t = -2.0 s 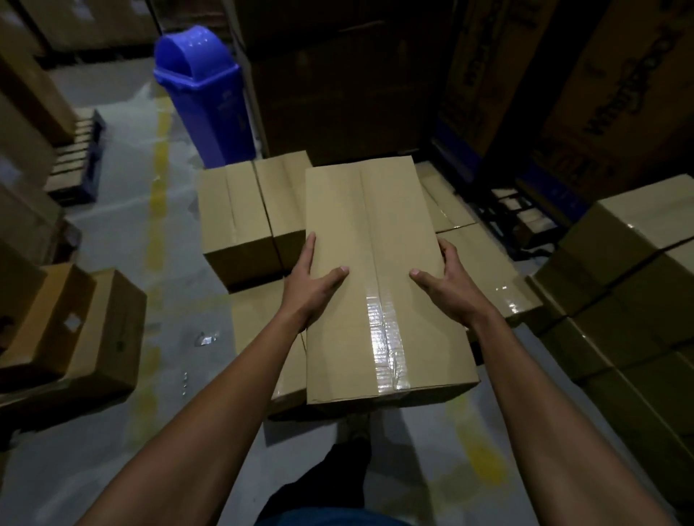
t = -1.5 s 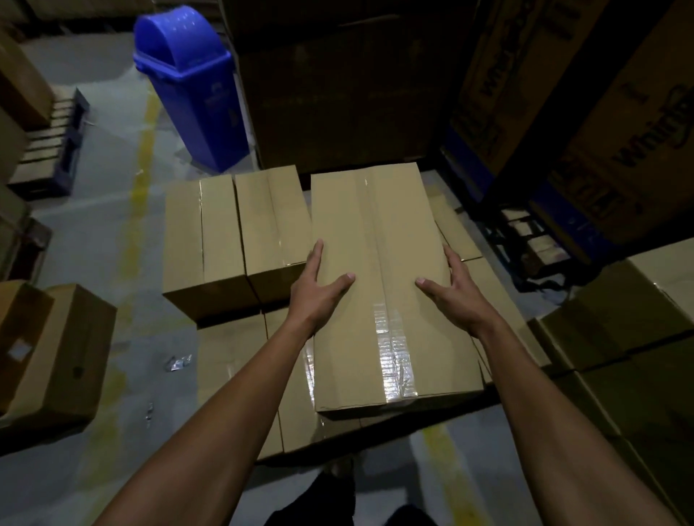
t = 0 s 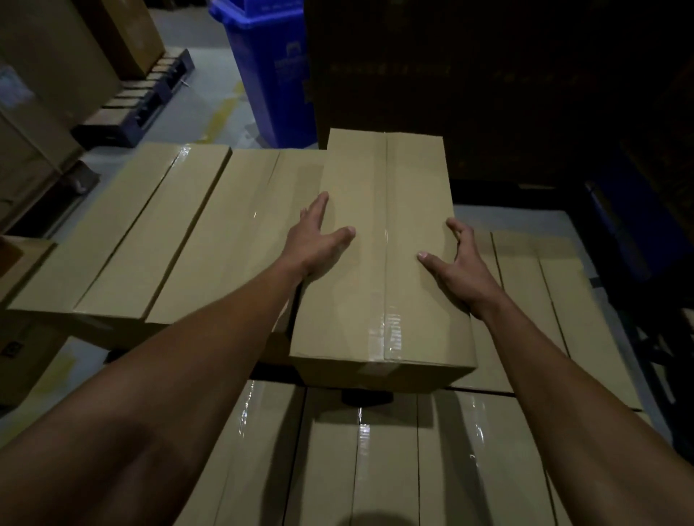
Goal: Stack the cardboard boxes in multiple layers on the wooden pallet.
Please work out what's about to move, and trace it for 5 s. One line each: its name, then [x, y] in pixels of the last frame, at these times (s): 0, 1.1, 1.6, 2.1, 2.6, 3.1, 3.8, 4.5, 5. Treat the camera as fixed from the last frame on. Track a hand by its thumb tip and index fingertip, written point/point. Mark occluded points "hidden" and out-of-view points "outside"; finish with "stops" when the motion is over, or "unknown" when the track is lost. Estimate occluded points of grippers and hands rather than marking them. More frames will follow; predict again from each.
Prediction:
long taped cardboard box: [386, 247] [363, 249] [362, 246] [363, 245] outside stops
left hand: [352, 226]/[324, 190] [300, 345]/[298, 285] [299, 342]/[298, 288] [295, 366]/[297, 311] outside/[45, 452] unknown
right hand: [421, 256]/[449, 219] [422, 297]/[432, 285] [421, 295]/[431, 284] [387, 343]/[400, 316] [314, 454]/[332, 377] unknown

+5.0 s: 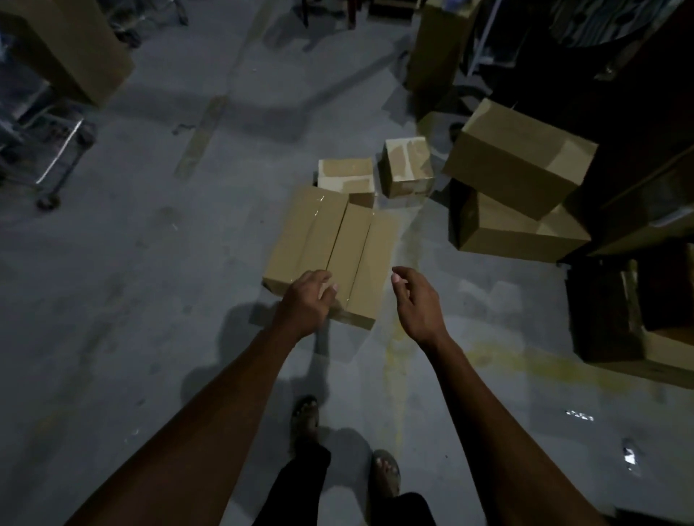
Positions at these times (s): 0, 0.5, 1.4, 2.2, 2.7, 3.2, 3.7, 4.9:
long taped cardboard box: [361, 264] [361, 264] [369, 271] [370, 273] [423, 269] [594, 370] outside hidden
left hand: [334, 287]/[330, 279] [325, 287]/[323, 279] [337, 292]/[332, 288] [352, 280]/[344, 260] [403, 273]/[397, 239] [617, 373]/[635, 305] outside unknown
right hand: [397, 275]/[394, 270] [369, 278]/[369, 275] [384, 290]/[397, 286] [376, 283]/[388, 267] [437, 287]/[462, 266] outside outside unknown

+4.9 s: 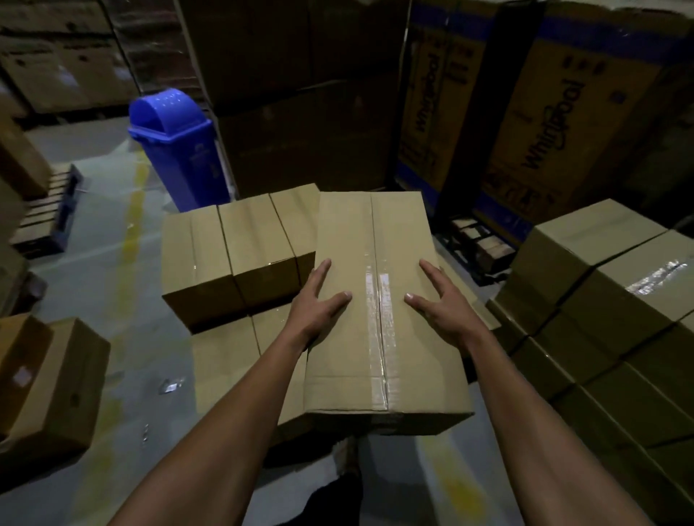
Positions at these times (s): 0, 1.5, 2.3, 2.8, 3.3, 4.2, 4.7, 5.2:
long taped cardboard box: [378, 304] [396, 201] [362, 209] [359, 211] [359, 211] [358, 210] [360, 204] [363, 207]
left hand: [350, 293]/[330, 258] [389, 182]/[371, 170] [353, 197]/[336, 192] [362, 229]/[343, 218] [362, 239]/[343, 219] [360, 240]/[345, 220] [365, 247]/[354, 234] [377, 220]/[365, 217]
right hand: [407, 297]/[423, 259] [415, 183]/[419, 169] [379, 198]/[382, 183] [380, 211]/[387, 206] [380, 210]/[384, 205] [379, 212]/[383, 205] [390, 232]/[385, 227] [410, 205]/[406, 206]

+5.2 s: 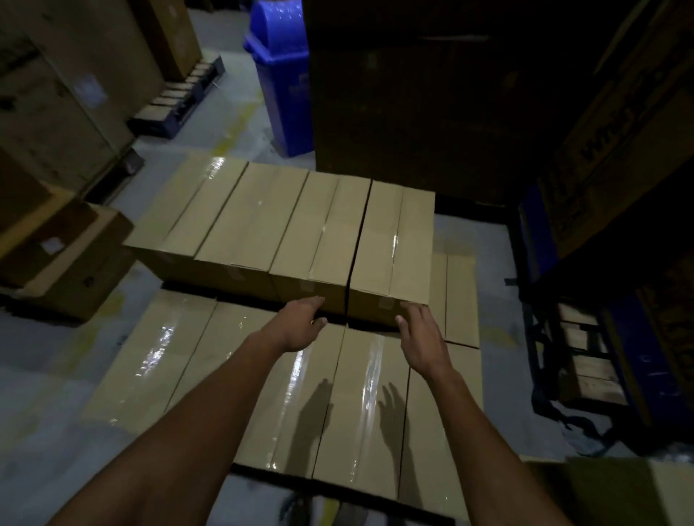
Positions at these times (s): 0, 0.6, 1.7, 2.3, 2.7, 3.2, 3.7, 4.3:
left hand: [323, 318]/[320, 296] [68, 458]/[71, 425] outside outside outside outside outside outside
right hand: [401, 317]/[403, 308] [182, 406]/[192, 393] outside outside outside outside outside outside

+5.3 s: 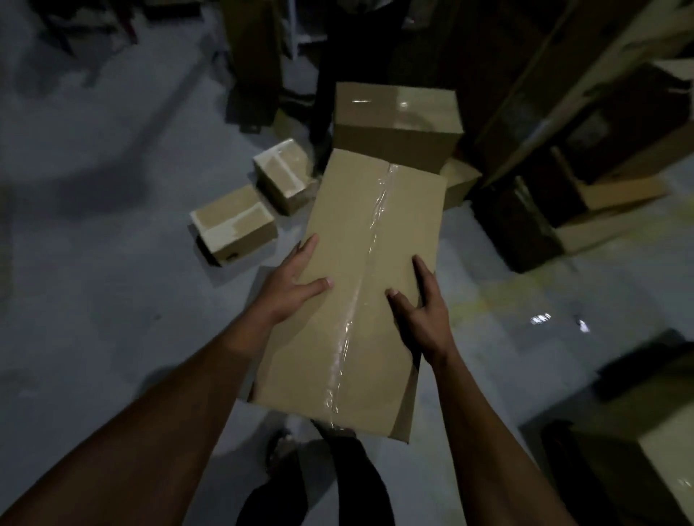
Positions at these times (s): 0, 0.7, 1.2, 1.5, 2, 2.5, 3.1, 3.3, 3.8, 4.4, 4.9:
long taped cardboard box: [360, 287] outside outside outside hidden hidden hidden hidden hidden hidden outside
left hand: [332, 283]/[317, 236] outside outside unknown
right hand: [389, 289]/[414, 255] outside unknown

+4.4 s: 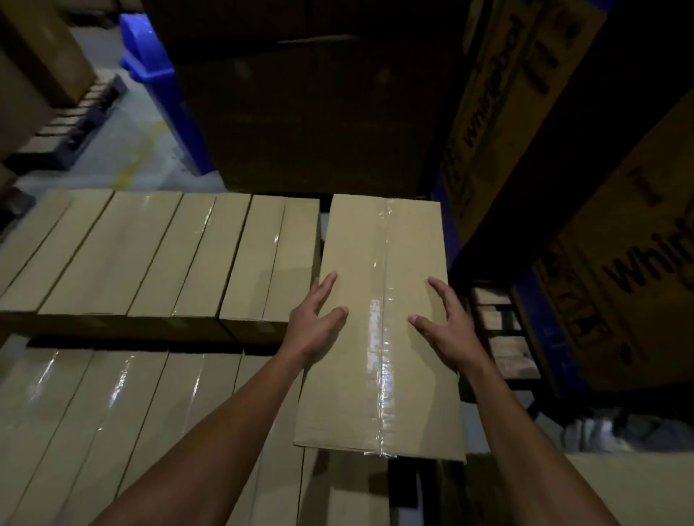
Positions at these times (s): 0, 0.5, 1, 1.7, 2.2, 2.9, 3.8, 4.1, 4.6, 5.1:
long taped cardboard box: [384, 323] [365, 281] [352, 272] [349, 267] [350, 266] [353, 279] stops
long taped cardboard box: [623, 493] [623, 493] [623, 493] [623, 493] [623, 493] [623, 493] [623, 493] [623, 493] [623, 493] outside
left hand: [345, 307]/[336, 269] [343, 268]/[333, 244] [331, 271]/[318, 252] [320, 329]/[312, 287] [318, 328]/[312, 289] [349, 366]/[339, 338] outside outside outside/[603, 524] [604, 505]/[620, 464]
right hand: [411, 318]/[429, 279] [383, 275]/[394, 250] [367, 272]/[388, 250] [365, 282]/[386, 265] [363, 280]/[388, 264] [411, 376]/[418, 360] outside outside outside outside

